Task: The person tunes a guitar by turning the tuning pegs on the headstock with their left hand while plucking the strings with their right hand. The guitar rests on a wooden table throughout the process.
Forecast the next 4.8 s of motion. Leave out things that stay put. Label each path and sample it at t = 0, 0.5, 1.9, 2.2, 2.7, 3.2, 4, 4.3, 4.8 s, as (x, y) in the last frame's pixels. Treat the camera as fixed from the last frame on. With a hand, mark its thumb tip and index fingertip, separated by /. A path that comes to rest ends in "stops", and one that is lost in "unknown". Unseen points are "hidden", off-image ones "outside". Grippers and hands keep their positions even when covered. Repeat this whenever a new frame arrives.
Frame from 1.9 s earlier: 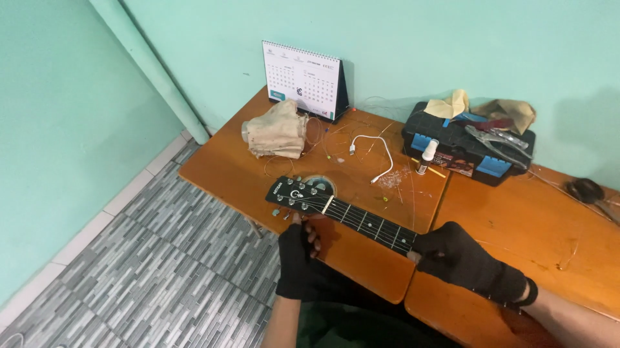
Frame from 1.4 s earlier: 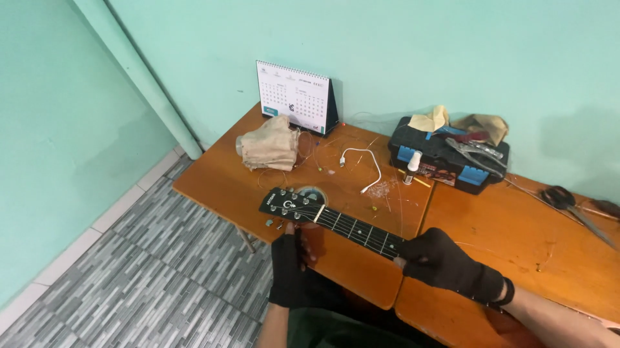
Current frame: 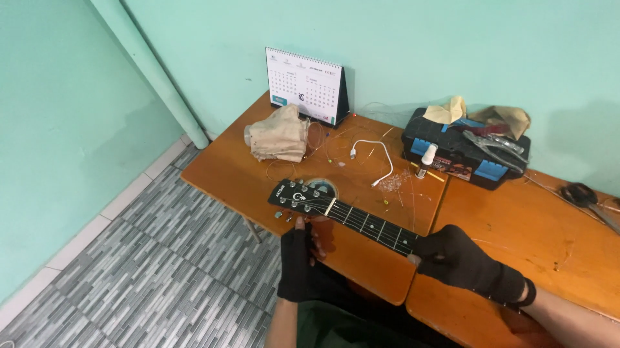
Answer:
left hand: (299, 217)/(320, 237) (302, 220)/(309, 230) (297, 220)/(310, 229) (300, 222)/(303, 227) (300, 230)/(309, 238) (303, 221)/(313, 232) (305, 225)/(311, 218) (299, 221)/(311, 225) (305, 222)/(312, 232)
right hand: (409, 259)/(430, 266) (410, 260)/(423, 268) (416, 257)/(444, 262) (418, 255)/(437, 268) (418, 261)/(429, 269) (418, 261)/(435, 268) (419, 259)/(439, 266) (420, 263)/(431, 270) (420, 264)/(426, 268)

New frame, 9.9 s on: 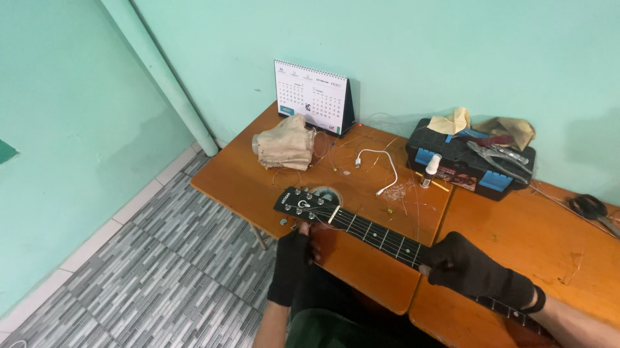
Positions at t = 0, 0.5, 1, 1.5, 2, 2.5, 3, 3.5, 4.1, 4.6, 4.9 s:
right hand: (424, 273)/(431, 280) (421, 274)/(435, 279) (420, 273)/(437, 279) (419, 274)/(439, 280) (421, 274)/(430, 281) (417, 273)/(447, 277) (420, 277)/(440, 281) (423, 277)/(433, 280) (420, 274)/(438, 279) (423, 275)/(439, 278) (419, 275)/(434, 281)

